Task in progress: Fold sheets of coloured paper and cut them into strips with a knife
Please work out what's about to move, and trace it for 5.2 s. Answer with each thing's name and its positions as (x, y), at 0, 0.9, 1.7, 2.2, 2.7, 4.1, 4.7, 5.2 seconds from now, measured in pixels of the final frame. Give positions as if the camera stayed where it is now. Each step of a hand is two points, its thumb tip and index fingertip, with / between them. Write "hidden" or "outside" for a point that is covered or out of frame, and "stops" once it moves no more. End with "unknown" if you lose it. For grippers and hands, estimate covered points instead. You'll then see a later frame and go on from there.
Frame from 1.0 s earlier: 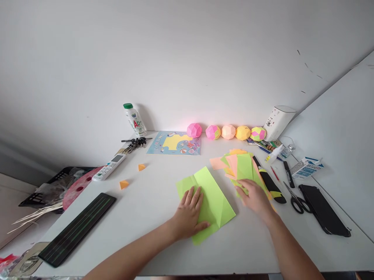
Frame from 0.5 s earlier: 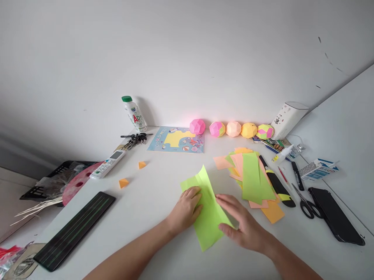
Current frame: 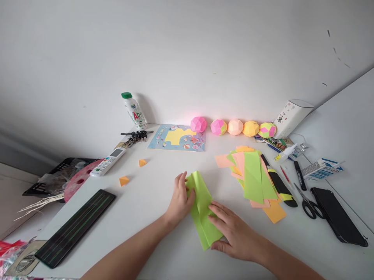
black and yellow utility knife: (279, 184) (279, 184) (276, 182) (263, 263) (257, 262) (253, 261) (246, 244) (242, 234)
left hand: (188, 188)/(187, 173) (210, 203)/(207, 183) (209, 197)/(209, 188) (206, 193)/(208, 188) (206, 194)/(208, 188) (215, 210)/(208, 185) (216, 210)/(209, 185) unknown
right hand: (210, 250)/(207, 219) (215, 247)/(214, 226) (278, 190)/(276, 182) outside/(274, 266) outside/(262, 267) outside/(255, 268) (269, 266)/(246, 247) (265, 257)/(244, 240)

